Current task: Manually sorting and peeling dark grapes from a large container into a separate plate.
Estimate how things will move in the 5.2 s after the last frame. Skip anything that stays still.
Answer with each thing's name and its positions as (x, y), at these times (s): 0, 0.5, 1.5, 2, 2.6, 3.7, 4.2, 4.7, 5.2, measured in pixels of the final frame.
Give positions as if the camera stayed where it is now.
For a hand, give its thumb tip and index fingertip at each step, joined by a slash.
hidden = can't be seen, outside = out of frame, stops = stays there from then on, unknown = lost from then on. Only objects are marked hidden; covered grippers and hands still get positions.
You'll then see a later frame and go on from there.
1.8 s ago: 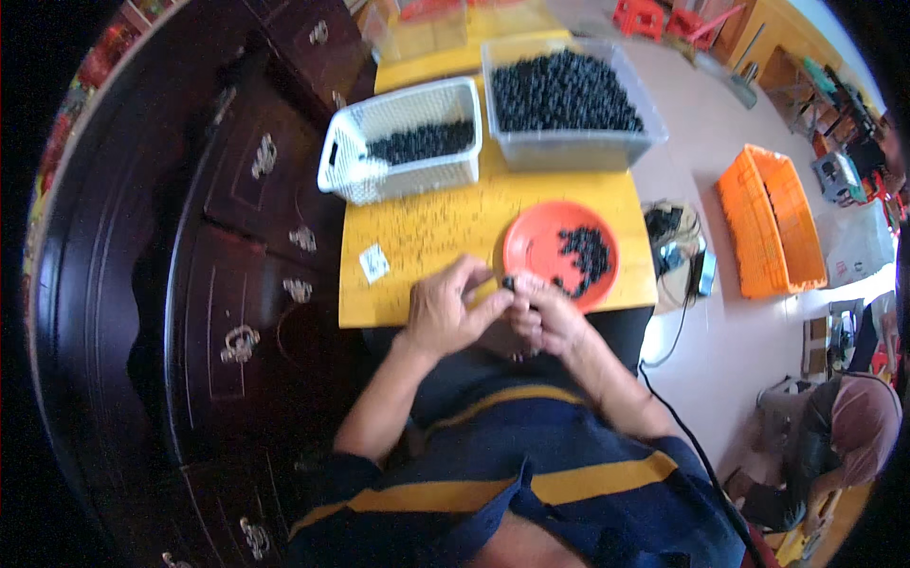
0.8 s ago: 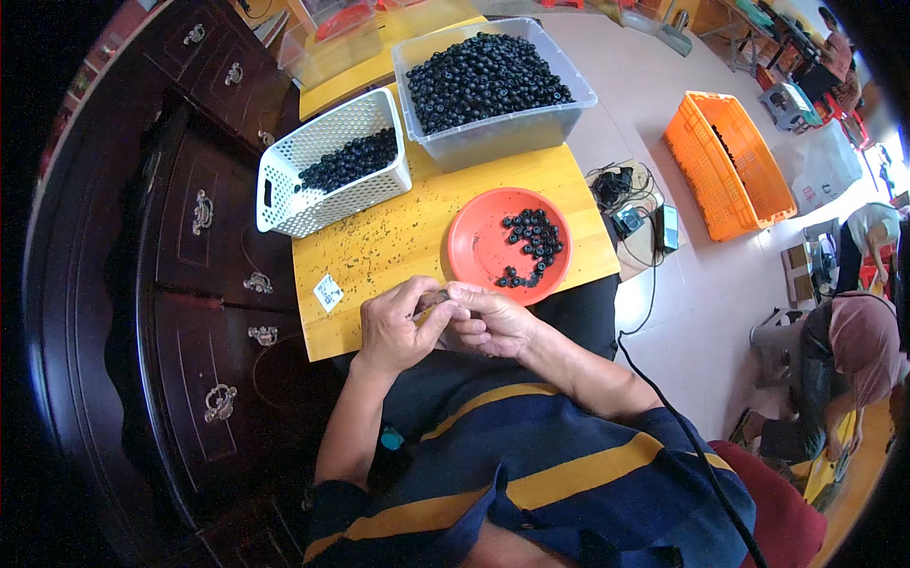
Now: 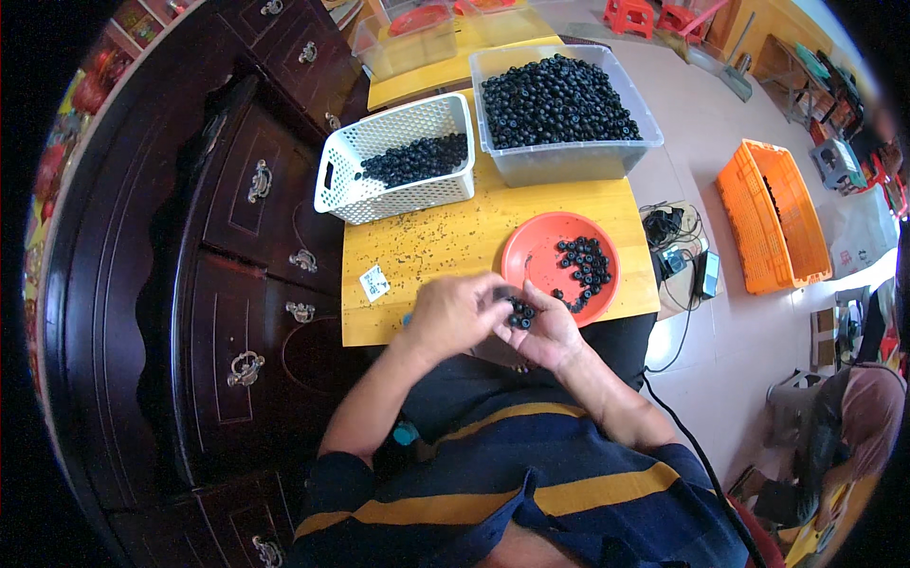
small knife with blue handle: (466, 304) (479, 327) (470, 298) (475, 300) (472, 305) (431, 216) (481, 317) (480, 312) (477, 307)
dark round grape: hidden hidden (519, 294) (514, 299) (511, 303) (457, 194) hidden hidden hidden
left hand: (508, 305)/(501, 285) (510, 338)/(508, 319) (499, 297)/(485, 289) (525, 313)/(494, 295) (524, 313)/(493, 299) (469, 215)/(451, 200) (512, 322)/(510, 298) (507, 313)/(504, 292) (510, 314)/(505, 299)
right hand: (528, 281)/(499, 284) (520, 286)/(500, 286) (530, 288)/(516, 296) (528, 288)/(513, 297) (521, 290)/(519, 300) (516, 289)/(495, 296) (523, 285)/(498, 286) (518, 292)/(502, 294) (516, 298)/(509, 307)

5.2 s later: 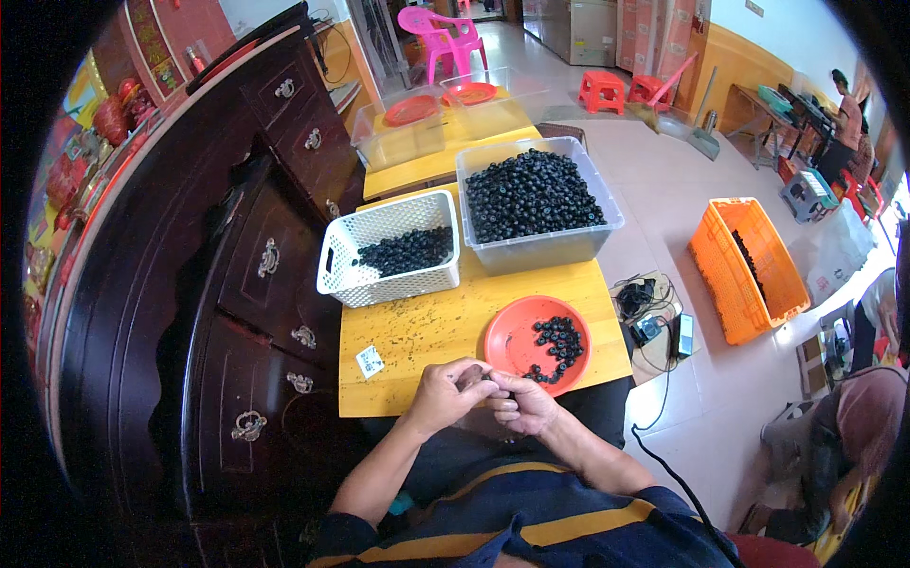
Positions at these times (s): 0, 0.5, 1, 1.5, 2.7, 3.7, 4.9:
small knife with blue handle: (464, 381) (455, 401) (466, 368) (468, 382) (469, 375) (462, 356) (487, 392)
dark round grape: (486, 376) (492, 384) (504, 375) (500, 383) (501, 375) (482, 351) hidden
left hand: (492, 386)/(488, 373) (490, 387)/(496, 380) (500, 383)/(478, 367) (514, 393)/(485, 380) (512, 385)/(485, 370) (485, 356)/(474, 346) (507, 396)/(497, 382)
right hand: (498, 372)/(491, 380) (501, 381)/(476, 377) (517, 370)/(505, 372) (514, 375)/(504, 377) (514, 368)/(507, 380) (503, 368)/(491, 380) (505, 361)/(476, 366)

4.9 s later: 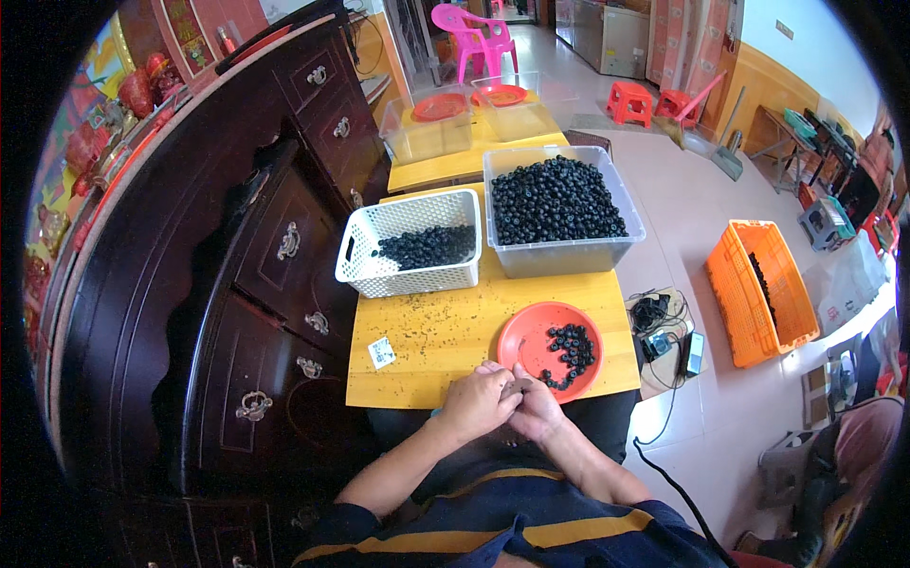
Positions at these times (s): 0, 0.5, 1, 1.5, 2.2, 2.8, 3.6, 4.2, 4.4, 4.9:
small knife with blue handle: (498, 392) (484, 399) (477, 393) (470, 395) (478, 388) (478, 390) (478, 383) (471, 349) (434, 254) (484, 403)
dark round grape: hidden hidden (502, 387) (508, 392) (506, 392) (506, 388) (506, 383) (492, 345) hidden hidden
left hand: (517, 398)/(508, 383) (503, 398)/(501, 384) (501, 396)/(498, 385) (503, 390)/(507, 385) (518, 400)/(493, 386) (519, 399)/(490, 389) (517, 394)/(490, 383) (493, 352)/(483, 344) (461, 268)/(442, 251) (505, 406)/(504, 390)
right hand: (517, 363)/(489, 365) (511, 363)/(489, 359) (508, 382)/(507, 394) (518, 384)/(498, 384) (517, 384)/(513, 385) (515, 378)/(516, 388) (517, 378)/(515, 384) (510, 374)/(499, 382) (510, 372)/(489, 375) (511, 369)/(483, 370)

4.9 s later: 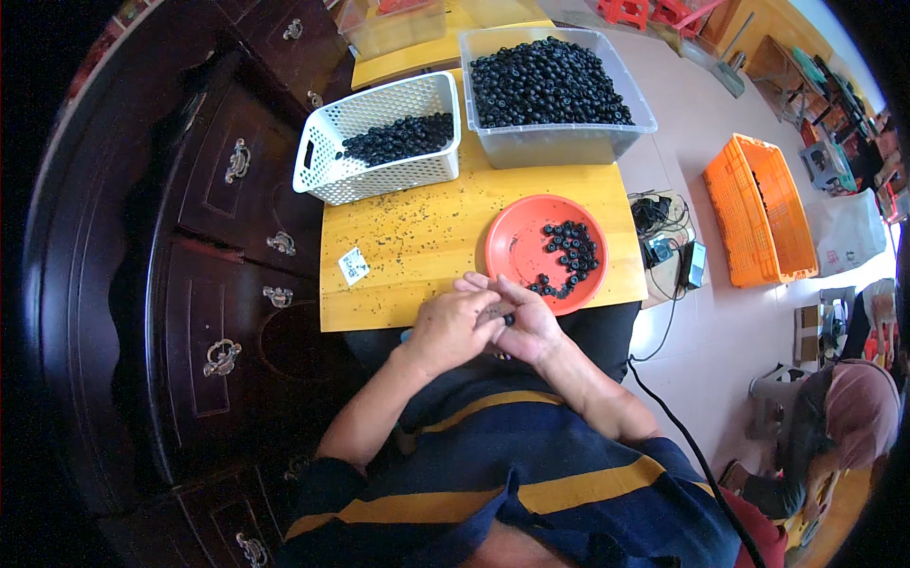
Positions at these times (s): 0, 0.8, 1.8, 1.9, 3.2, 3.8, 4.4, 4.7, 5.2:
small knife with blue handle: (472, 318) (470, 303) (453, 300) (453, 300) (469, 294) (468, 293) (465, 289) (465, 286) (476, 289)
dark round grape: hidden hidden (488, 298) (488, 298) (501, 299) (503, 293) (502, 294) (501, 287) (507, 288)
left hand: (497, 321)/(495, 301) (490, 302)/(489, 289) (483, 288)/(490, 293) (484, 287)/(490, 292) (520, 314)/(483, 293) (517, 308)/(481, 290) (518, 308)/(482, 287) (517, 303)/(482, 283) (513, 293)/(500, 283)
right hand: (501, 275)/(469, 277) (502, 287)/(493, 297) (499, 289)/(494, 301) (499, 289)/(494, 302) (514, 291)/(497, 293) (517, 288)/(506, 291) (516, 281)/(511, 291) stops

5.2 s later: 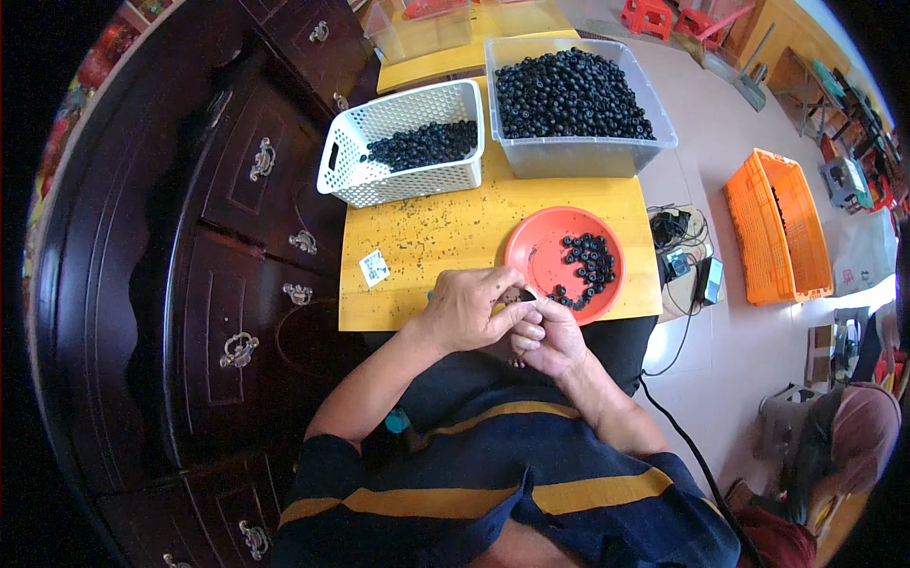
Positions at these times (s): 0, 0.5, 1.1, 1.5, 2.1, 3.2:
small knife with blue handle: (495, 297) (470, 211) (508, 278) (505, 278) (501, 278) (497, 286)
dark round grape: (525, 297) (490, 203) hidden hidden hidden hidden
left hand: (530, 302)/(518, 292) (498, 218)/(480, 201) (519, 285)/(501, 249) (518, 283)/(499, 251) (515, 285)/(500, 253) (511, 289)/(506, 269)
right hand: (535, 287)/(528, 296) (545, 274)/(522, 275) (570, 278)/(578, 259) (540, 280)/(558, 244) (530, 287)/(536, 262) (527, 318)/(538, 308)

